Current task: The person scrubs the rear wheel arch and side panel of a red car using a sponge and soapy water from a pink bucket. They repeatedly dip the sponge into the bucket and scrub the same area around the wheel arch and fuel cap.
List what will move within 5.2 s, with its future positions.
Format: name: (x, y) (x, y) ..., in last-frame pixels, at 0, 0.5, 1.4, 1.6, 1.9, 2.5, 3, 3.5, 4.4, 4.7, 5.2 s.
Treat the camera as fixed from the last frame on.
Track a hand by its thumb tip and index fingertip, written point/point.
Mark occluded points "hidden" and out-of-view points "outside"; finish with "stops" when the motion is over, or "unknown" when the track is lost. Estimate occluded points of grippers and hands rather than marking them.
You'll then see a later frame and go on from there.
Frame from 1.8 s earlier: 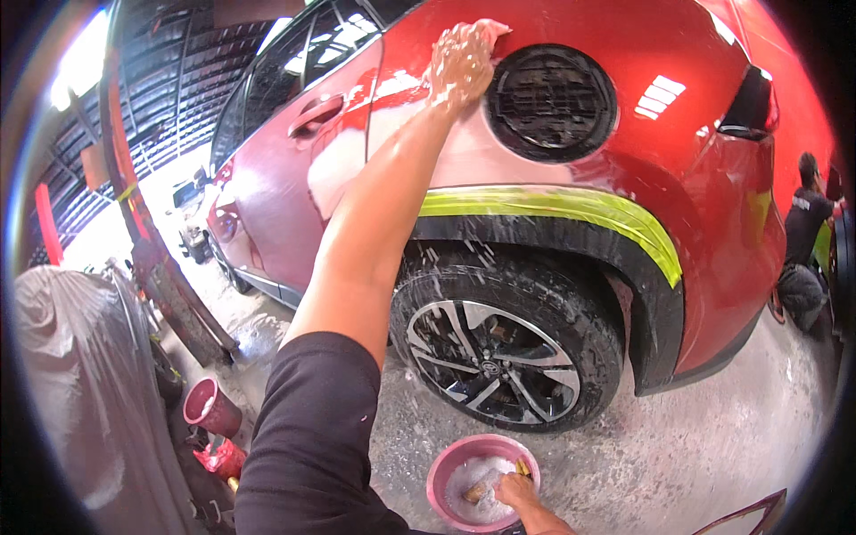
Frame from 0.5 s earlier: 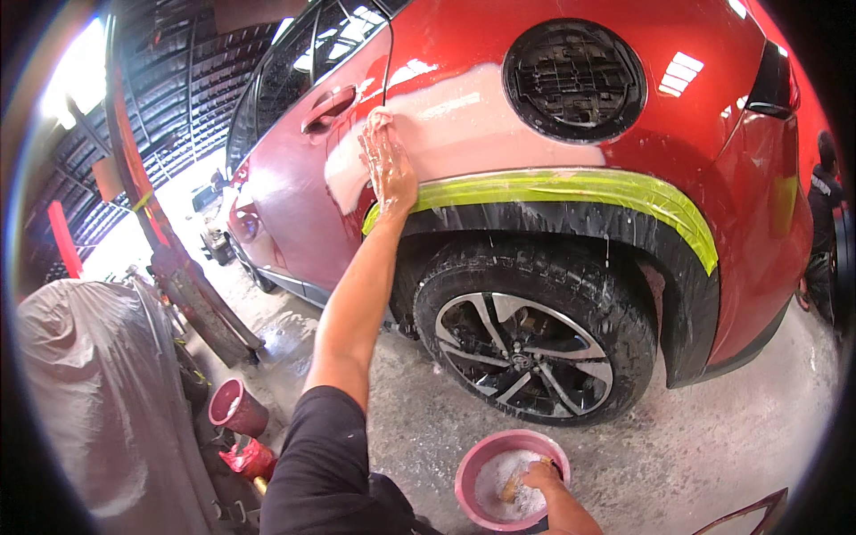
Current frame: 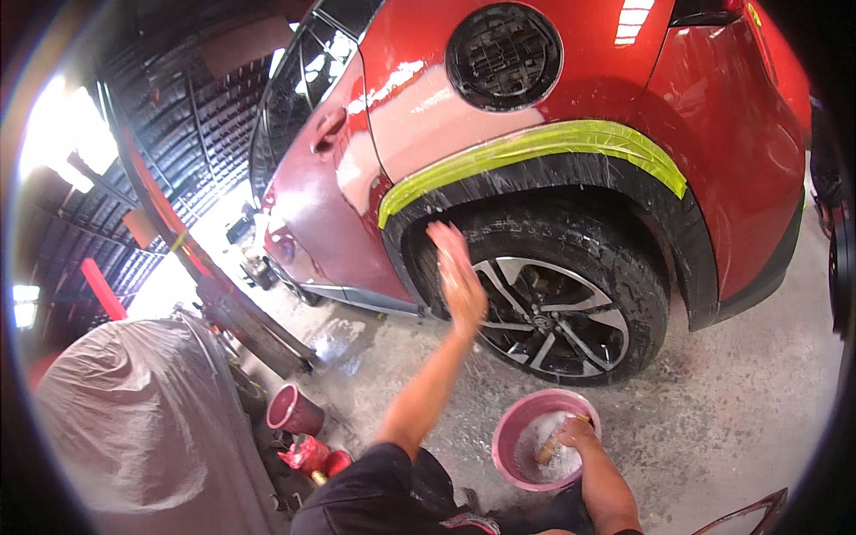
pink sponge: (448, 243) hidden hidden hidden hidden hidden hidden hidden (335, 127) (429, 238) hidden
yellow sanding block with gray sandpaper: (583, 421) (588, 425) (594, 467) hidden hidden hidden (573, 455) (563, 433) (531, 429) (519, 403) (511, 378)
left hand: (465, 262)/(449, 237) (519, 468)/(528, 464) (554, 475)/(562, 471) (548, 473)/(555, 469) (546, 479)/(553, 474) (549, 480)/(554, 474) (550, 485)/(557, 479) (555, 479)/(560, 472) (351, 128)/(344, 112) (444, 258)/(426, 236) (483, 438)/(491, 438)
right hand: (555, 434)/(565, 430) (559, 444)/(569, 436) (561, 483)/(571, 476) (557, 488)/(568, 484) (560, 498)/(567, 494) (568, 488)/(574, 481) (561, 459)/(578, 450) (569, 419)/(582, 420) (526, 423)/(533, 417) (516, 393)/(519, 384) (502, 370)/(520, 371)

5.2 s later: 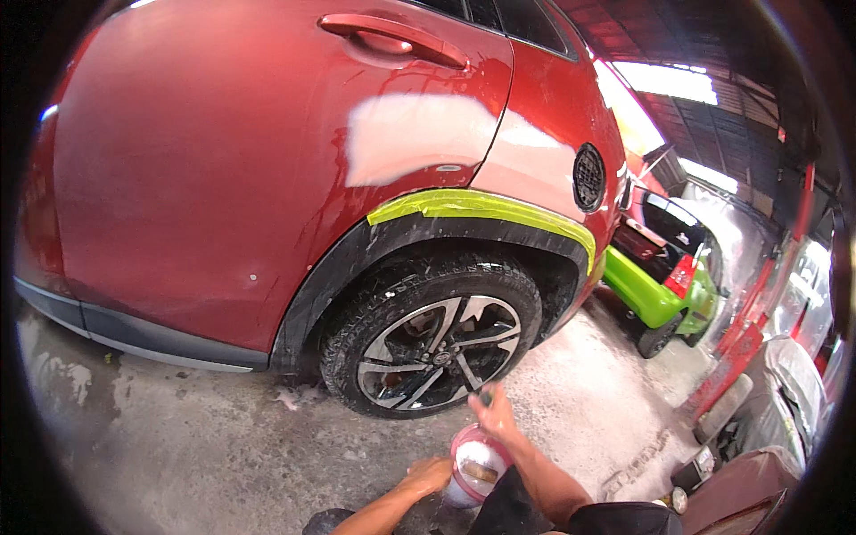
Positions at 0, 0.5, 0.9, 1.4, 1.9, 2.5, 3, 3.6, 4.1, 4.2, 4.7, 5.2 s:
pink sponge: hidden hidden hidden hidden hidden hidden (402, 441) (417, 444) (412, 435) (417, 434) stops
yellow sanding block with gray sandpaper: (484, 399) (508, 217) (510, 202) (487, 187) (506, 143) (478, 169) (423, 415) (412, 413) (423, 406) (427, 402) (485, 255) (489, 180)
left hand: (449, 473)/(449, 470) (426, 472)/(429, 467) (426, 479)/(437, 470) (426, 480)/(436, 472) (434, 475)/(440, 468) (437, 474)/(441, 475) (401, 399)/(413, 399) (406, 408)/(418, 410) (410, 403)/(414, 408) (412, 404)/(417, 409) (407, 399)/(420, 412) (424, 413)/(428, 421)
right hand: (473, 395)/(485, 391) (492, 195)/(499, 196) (503, 176)/(516, 185) (483, 167)/(495, 172) (508, 126)/(517, 124) (475, 185)/(477, 185) (432, 401)/(438, 387) (415, 417)/(413, 394) (419, 406)/(418, 402) (420, 402)/(425, 400) (472, 259)/(486, 268) (481, 175)/(492, 182)

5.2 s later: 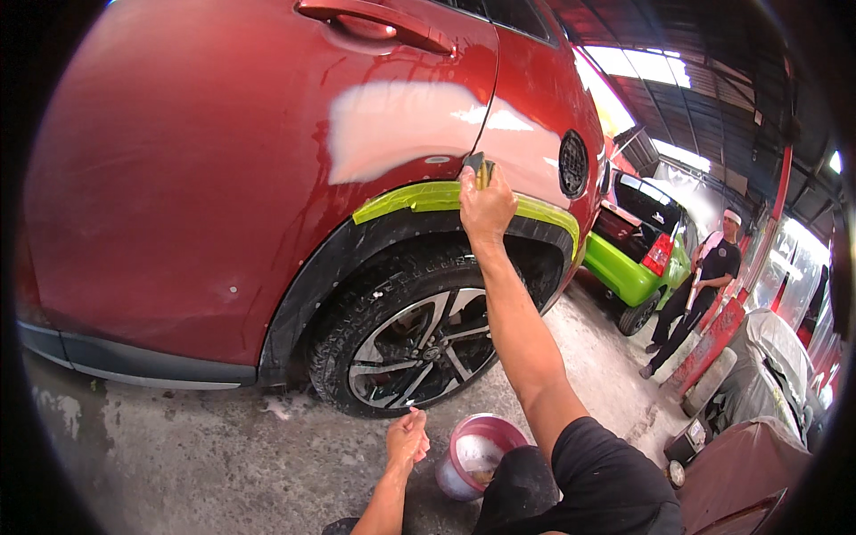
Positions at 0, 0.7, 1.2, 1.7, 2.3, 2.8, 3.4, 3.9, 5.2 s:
pink sponge: (419, 431) (412, 421) (410, 418) (406, 416) (412, 419) (407, 415) (408, 417) (405, 418) (412, 420)
yellow sanding block with gray sandpaper: (479, 171) (489, 140) (496, 125) (498, 130) (505, 111) (502, 115) (489, 139) (502, 106) (506, 126)
right hand: (470, 167)/(481, 173) (480, 145)/(488, 145) (487, 128)/(496, 128) (485, 136)/(491, 134) (491, 128)/(500, 128) (487, 129)/(495, 126) (480, 141)/(488, 133) (492, 115)/(502, 117) (488, 131)/(495, 130)

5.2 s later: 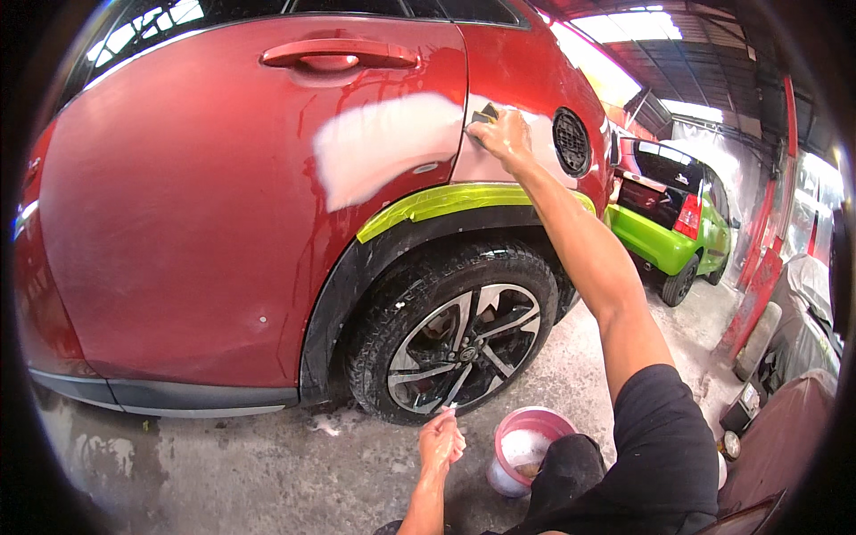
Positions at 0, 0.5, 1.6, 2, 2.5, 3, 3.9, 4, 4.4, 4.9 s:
yellow sanding block with gray sandpaper: (486, 120) (472, 149) (472, 83) (475, 80) (481, 150) (478, 143) (462, 172) (469, 170) (475, 153) (477, 151)
right hand: (468, 130)/(478, 127) (460, 153)/(467, 150) (473, 103)/(483, 102) (474, 97)/(479, 97) (465, 154)/(473, 145) (464, 136)/(477, 141) (453, 174)/(466, 174) (461, 167)/(472, 163) (458, 157)/(467, 154) (458, 158)/(466, 153)

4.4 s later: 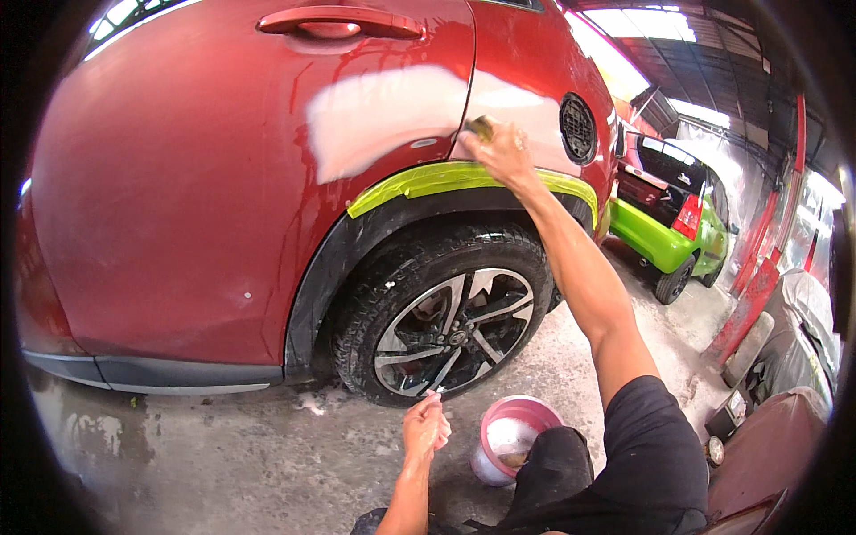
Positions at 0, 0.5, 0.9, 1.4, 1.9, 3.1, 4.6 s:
yellow sanding block with gray sandpaper: (480, 131) (482, 129) (484, 134) (464, 148) (468, 155) (461, 154) (538, 413)
left hand: (436, 401)/(441, 396) (440, 400)/(445, 396) (442, 401)/(447, 397) (443, 403)/(447, 398) (444, 401)/(448, 400) (456, 402)/(460, 400) (515, 457)/(507, 459)
right hand: (463, 134)/(471, 131) (462, 135)/(471, 130) (462, 138)/(468, 130) (455, 150)/(459, 140) (464, 157)/(466, 146) (457, 160)/(466, 146) (535, 413)/(543, 411)

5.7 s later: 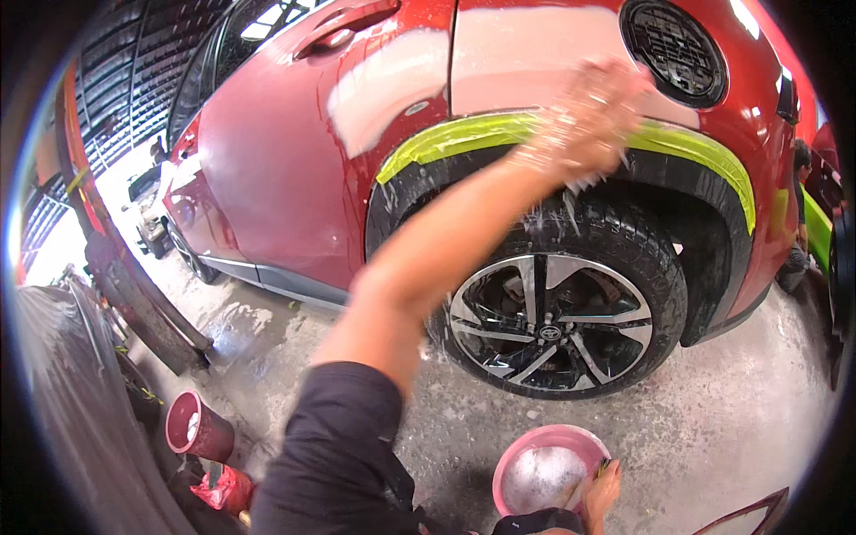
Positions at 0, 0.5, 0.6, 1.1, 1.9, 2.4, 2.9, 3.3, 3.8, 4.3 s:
pink sponge: (613, 91) (590, 428) (557, 464) hidden hidden hidden (482, 491) stops
yellow sanding block with gray sandpaper: (603, 468) (600, 462) (602, 458) (572, 455) (521, 464) (515, 465) (534, 449) (516, 121) (498, 107) (500, 104)
left hand: (620, 121)/(632, 84) (589, 438)/(606, 420) (560, 471)/(571, 459) (495, 503)/(503, 493) (472, 113)/(419, 69) (451, 117)/(425, 74) (496, 416)/(490, 388) (519, 439)/(511, 434) (524, 439)/(517, 436) (526, 439)/(518, 437)
right hand: (597, 473)/(609, 468) (600, 461)/(611, 460) (601, 461)/(612, 461) (570, 454)/(577, 443) (521, 480)/(525, 473) (524, 481)/(524, 476) (526, 450)/(535, 438) (505, 138)/(507, 120) (491, 112)/(492, 98) (487, 112)/(486, 98)

